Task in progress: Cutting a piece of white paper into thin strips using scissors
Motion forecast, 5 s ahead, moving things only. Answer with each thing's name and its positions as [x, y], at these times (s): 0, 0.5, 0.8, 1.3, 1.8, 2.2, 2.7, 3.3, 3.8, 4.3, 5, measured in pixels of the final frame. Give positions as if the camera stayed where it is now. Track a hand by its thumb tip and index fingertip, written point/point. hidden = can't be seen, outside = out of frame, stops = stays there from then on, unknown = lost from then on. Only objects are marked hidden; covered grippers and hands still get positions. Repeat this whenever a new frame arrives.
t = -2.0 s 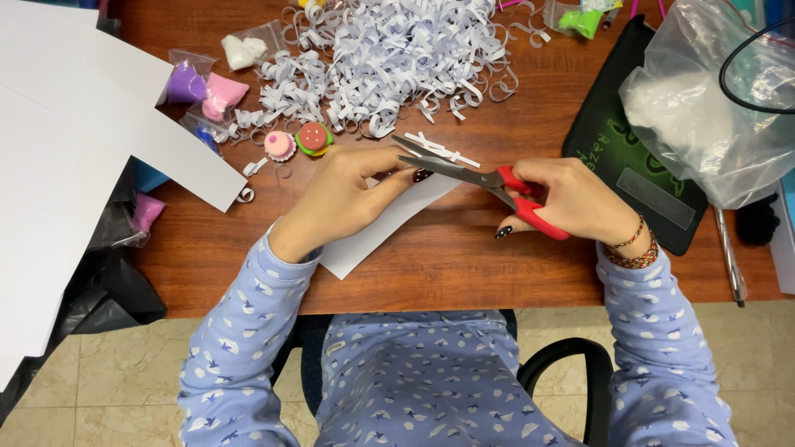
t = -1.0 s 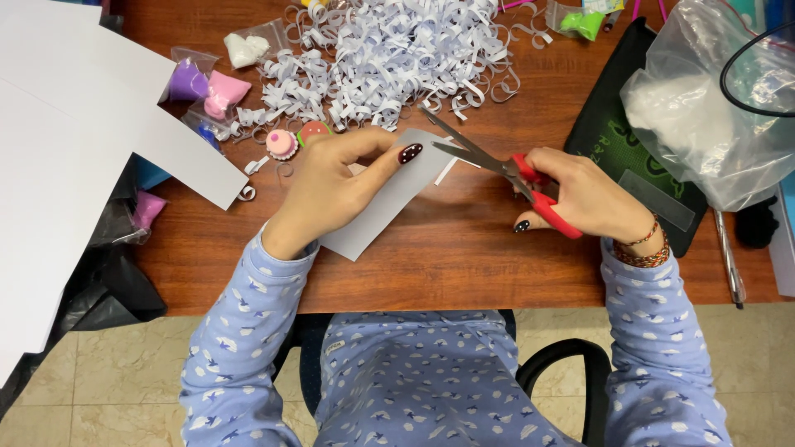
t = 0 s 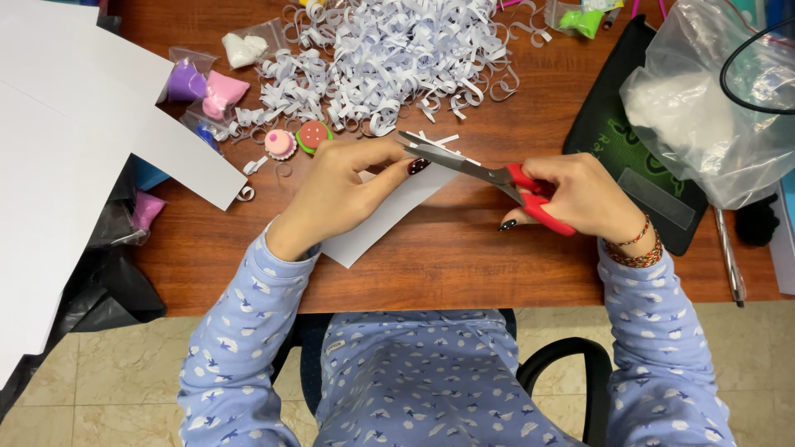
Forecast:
red-handled scissors: [497, 178] [501, 176] [501, 176] [501, 173] [498, 176] [498, 177] [501, 178] [511, 166] [498, 176] stops
right hand: [508, 214]/[540, 197] [525, 197]/[548, 196] [523, 200]/[547, 199] [506, 228]/[525, 187] [504, 232]/[522, 194] [507, 220]/[536, 197] [527, 202]/[547, 200] [515, 218]/[536, 186] [505, 232]/[524, 192] [506, 221]/[533, 196] [529, 198]/[552, 199]

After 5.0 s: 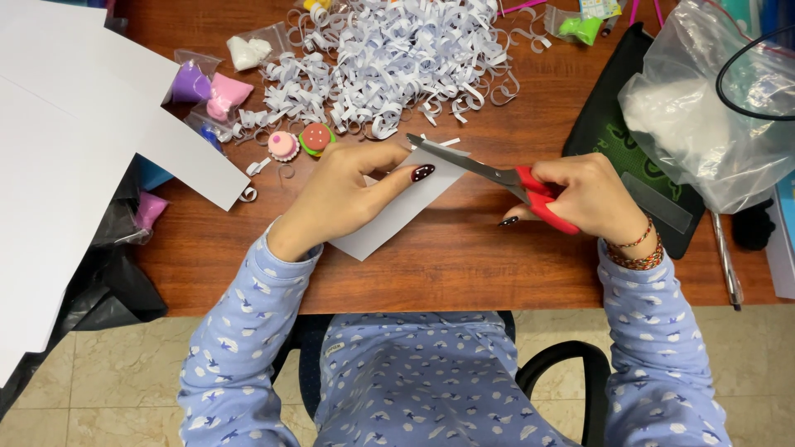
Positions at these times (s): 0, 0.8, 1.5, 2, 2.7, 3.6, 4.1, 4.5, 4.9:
red-handled scissors: [502, 178] [508, 172] [497, 177] [498, 180] [517, 175] [625, 100] [564, 99] [516, 126] [518, 127]
rectangular piece of white paper: [397, 204] [398, 189] [394, 204] [394, 204] [397, 208] [464, 132] [386, 48] [400, 66] [413, 79]
left hand: [418, 164]/[413, 177] [411, 151]/[414, 161] [414, 165]/[427, 168] [419, 163]/[425, 170] [422, 169]/[425, 177] [414, 157]/[418, 149] [334, 92]/[342, 100] [354, 103]/[361, 118] [365, 110]/[372, 124]
right hand: [529, 201]/[551, 202] [513, 229]/[529, 185] [503, 233]/[520, 194] [508, 219]/[540, 200] [503, 226]/[522, 208] [542, 126]/[553, 136] [526, 150]/[530, 140] [491, 177]/[507, 150] [492, 178]/[508, 154]

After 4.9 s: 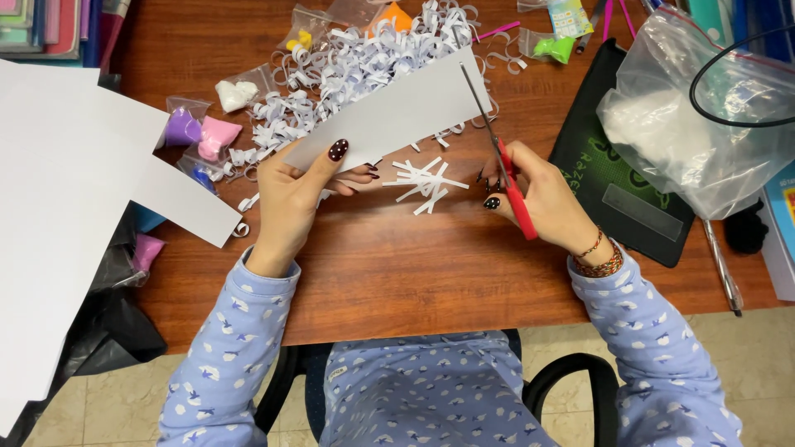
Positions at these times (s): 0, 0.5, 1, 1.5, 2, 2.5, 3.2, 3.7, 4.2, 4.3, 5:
red-handled scissors: [498, 149] [499, 140] [508, 147] [516, 142] [498, 157] [499, 156] [505, 152] [508, 156] [498, 160] [499, 161] [498, 152]
rectangular piece of white paper: [389, 114] [393, 118] [393, 126] [390, 123] [387, 119] [392, 126] [395, 132] [382, 123] [394, 132] stops
left hand: [344, 146]/[353, 158] [346, 149]/[355, 160] [350, 155]/[359, 166] [344, 152]/[354, 161] [346, 152]/[356, 159] [351, 154]/[360, 164] [352, 158]/[361, 166] [341, 154]/[353, 164] [352, 159]/[361, 167] stops
right hand: [476, 200]/[491, 175] [478, 194]/[498, 184] [490, 186]/[514, 195] [491, 193]/[512, 195] [477, 212]/[491, 182] [476, 208]/[492, 185] [488, 189]/[516, 198] [482, 209]/[495, 182] [473, 218]/[490, 184] [473, 217]/[490, 183] [485, 194]/[510, 201]

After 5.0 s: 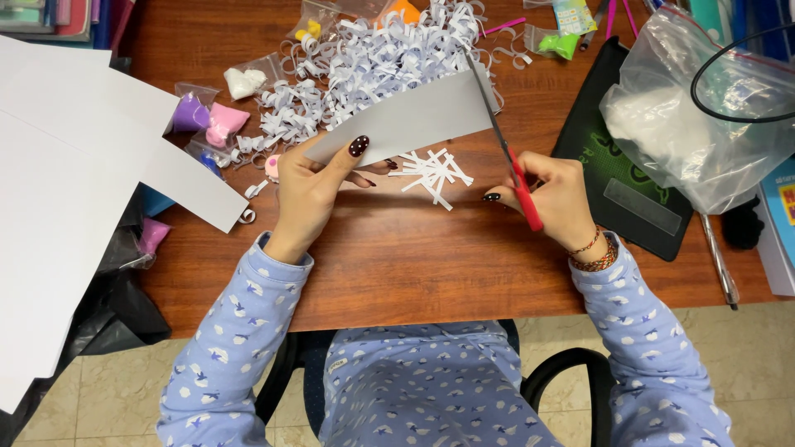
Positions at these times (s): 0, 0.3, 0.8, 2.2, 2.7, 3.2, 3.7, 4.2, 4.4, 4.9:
rectangular piece of white paper: [404, 120] [397, 117] [394, 113] [399, 122] [384, 113] [398, 123] [399, 123] [397, 124] [397, 126] [383, 117]
right hand: [489, 185]/[514, 193] [490, 188]/[511, 190] [472, 210]/[491, 175] [486, 185]/[512, 193] [480, 203]/[497, 177] [470, 211]/[491, 176] [478, 205]/[495, 184] [486, 188]/[510, 193] [487, 187]/[511, 195] [482, 199]/[494, 176]

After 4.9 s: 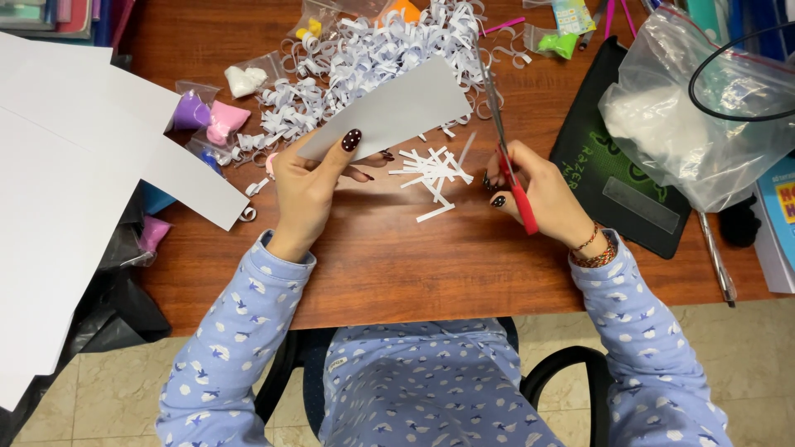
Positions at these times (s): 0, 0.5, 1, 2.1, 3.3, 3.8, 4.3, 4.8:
red-handled scissors: [503, 144] [488, 152] [489, 152] [495, 145] [482, 152] [482, 147] [485, 150] [479, 154]
rectangular piece of white paper: [384, 114] [391, 119] [397, 124] [382, 117] [394, 126] [394, 128] [392, 129] [384, 122]
left hand: [355, 137]/[367, 147] [363, 141]/[371, 149] [370, 147]/[378, 156] [358, 138]/[369, 147] [370, 147]/[378, 158] [370, 147]/[378, 158] [370, 147]/[378, 158] [362, 142]/[373, 151]
right hand: [482, 197]/[493, 174] [473, 207]/[484, 177] [474, 206]/[485, 182] [477, 198]/[493, 181] [469, 206]/[484, 182] [477, 191]/[499, 189] [479, 189]/[505, 195] [465, 207]/[485, 177]

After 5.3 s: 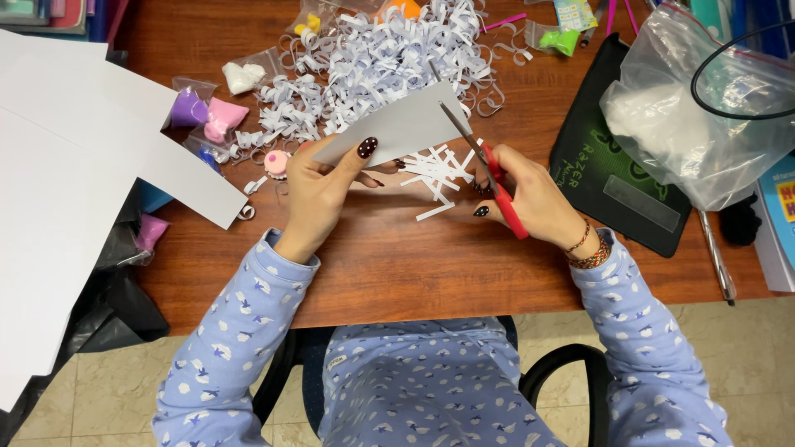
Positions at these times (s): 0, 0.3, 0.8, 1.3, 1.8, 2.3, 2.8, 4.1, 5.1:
right hand: [467, 211]/[482, 177] [467, 212]/[481, 179] [471, 201]/[490, 189] [478, 191]/[502, 194] [472, 201]/[490, 186] [463, 216]/[479, 178] [468, 205]/[487, 188] [463, 218]/[479, 181] [460, 213]/[476, 188]

